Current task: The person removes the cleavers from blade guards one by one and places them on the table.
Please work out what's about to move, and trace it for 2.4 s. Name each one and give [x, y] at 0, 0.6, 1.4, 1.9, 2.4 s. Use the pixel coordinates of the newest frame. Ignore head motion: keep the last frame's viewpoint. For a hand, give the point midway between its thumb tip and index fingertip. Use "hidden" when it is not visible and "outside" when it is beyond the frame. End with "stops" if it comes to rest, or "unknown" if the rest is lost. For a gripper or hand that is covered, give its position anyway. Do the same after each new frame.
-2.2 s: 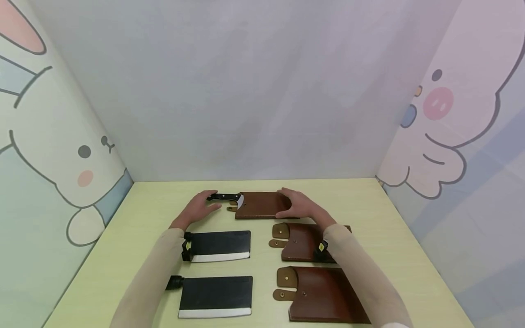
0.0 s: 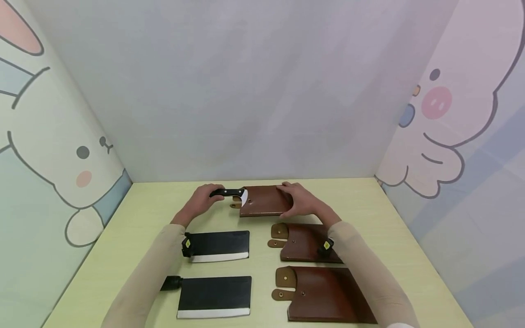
left hand: [223, 196] [221, 196] [213, 196] [211, 195] [208, 195]

